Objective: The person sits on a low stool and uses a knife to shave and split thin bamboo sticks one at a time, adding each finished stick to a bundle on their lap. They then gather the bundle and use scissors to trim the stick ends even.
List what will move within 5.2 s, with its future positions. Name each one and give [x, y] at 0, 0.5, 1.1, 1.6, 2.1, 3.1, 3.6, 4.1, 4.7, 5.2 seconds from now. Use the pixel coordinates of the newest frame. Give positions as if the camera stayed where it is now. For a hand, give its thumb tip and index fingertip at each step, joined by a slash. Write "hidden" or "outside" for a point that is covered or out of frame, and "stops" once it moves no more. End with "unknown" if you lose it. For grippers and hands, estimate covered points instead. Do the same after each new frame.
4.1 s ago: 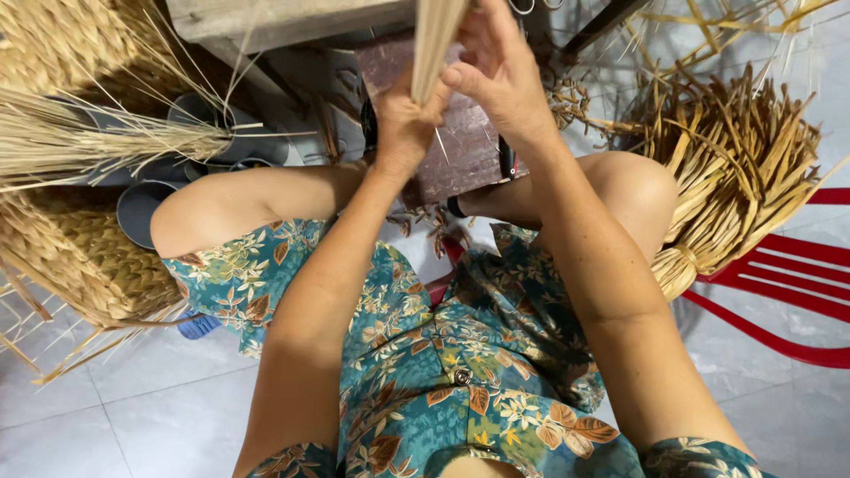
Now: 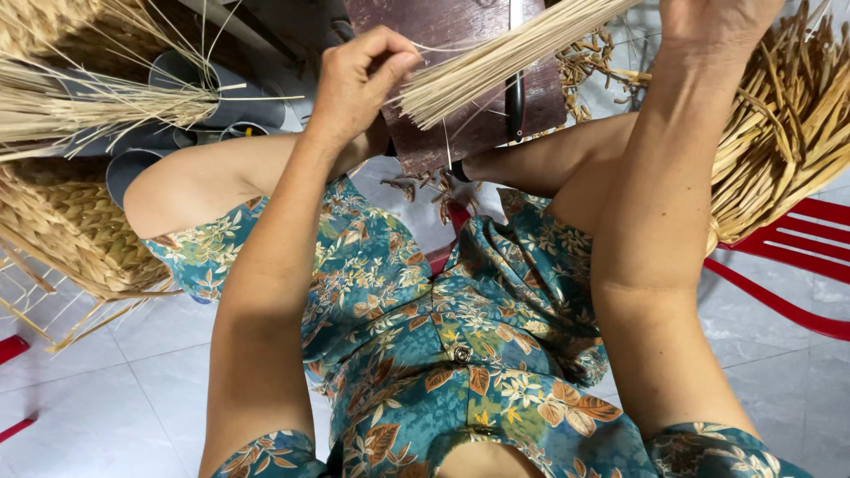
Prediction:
bundle of thin bamboo sticks: hidden hidden [536, 56] [527, 10] [486, 14] [384, 3] [418, 44] [422, 41] [449, 58] [431, 36]
single thin bamboo strip: [458, 48] outside [373, 7] [422, 27] [426, 55] [412, 39] [392, 48] [389, 38] [433, 91] [417, 60]
left hand: [409, 53]/[408, 53] outside/[177, 10] [179, 1]/[188, 13] [359, 64]/[357, 33] [474, 125]/[470, 91] [368, 58]/[395, 35] [415, 62]/[421, 26] [410, 44]/[438, 71] [407, 53]/[465, 112] [433, 67]/[425, 58]

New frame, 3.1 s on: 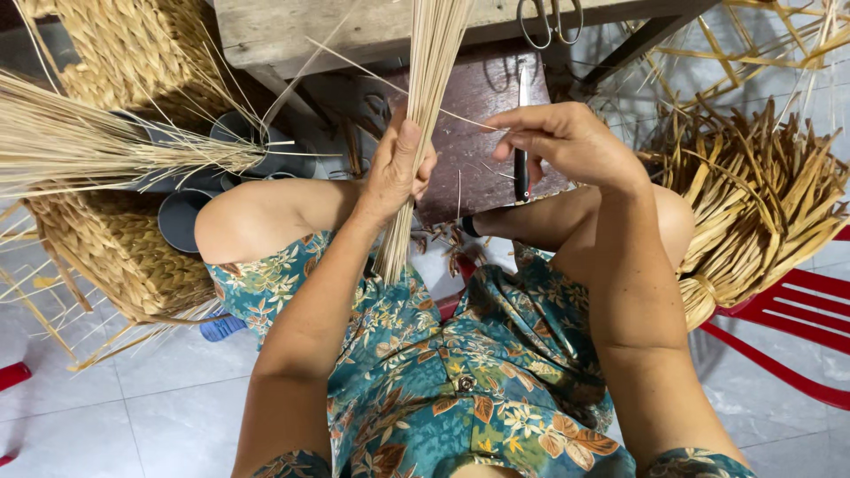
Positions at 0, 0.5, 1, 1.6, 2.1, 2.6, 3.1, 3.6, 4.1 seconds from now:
bundle of thin bamboo sticks: [425, 86] [448, 117] [452, 115] [475, 128] [460, 112] [445, 105] [434, 115] [427, 123] [408, 119]
single thin bamboo strip: [445, 113] [429, 119] [426, 111] [460, 152] [446, 129] [443, 136] stops
left hand: [410, 125]/[430, 109] [445, 130]/[451, 104] [443, 116]/[462, 138] [442, 123]/[485, 170] [460, 134]/[453, 128] [447, 129]/[427, 94] [445, 140]/[445, 93] [442, 136]/[436, 106] [429, 124]/[424, 103]

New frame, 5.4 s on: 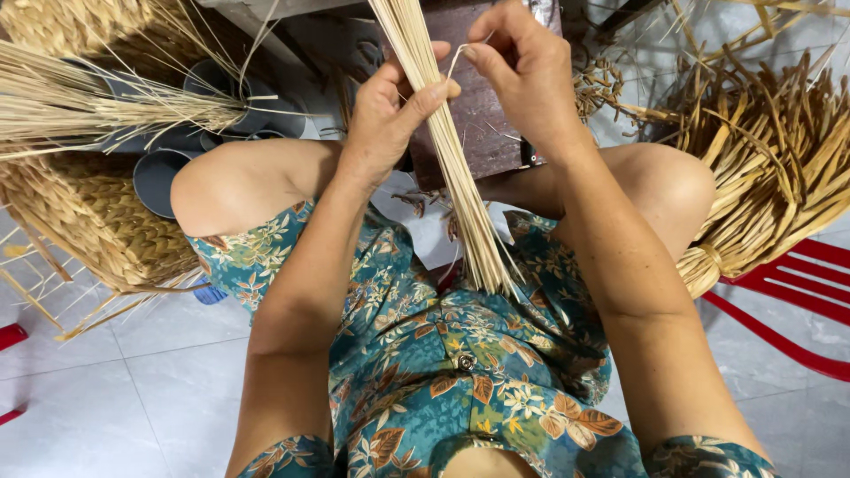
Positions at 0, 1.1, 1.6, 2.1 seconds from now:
bundle of thin bamboo sticks: [425, 82] [421, 83] [372, 64] [346, 41]
single thin bamboo strip: [449, 73] [439, 99] [437, 84] [411, 60]
left hand: [441, 90]/[441, 50] [443, 105]/[424, 40] [391, 53]/[363, 18] [361, 26]/outside
right hand: [463, 47]/[470, 44] [456, 100]/[468, 106] unknown

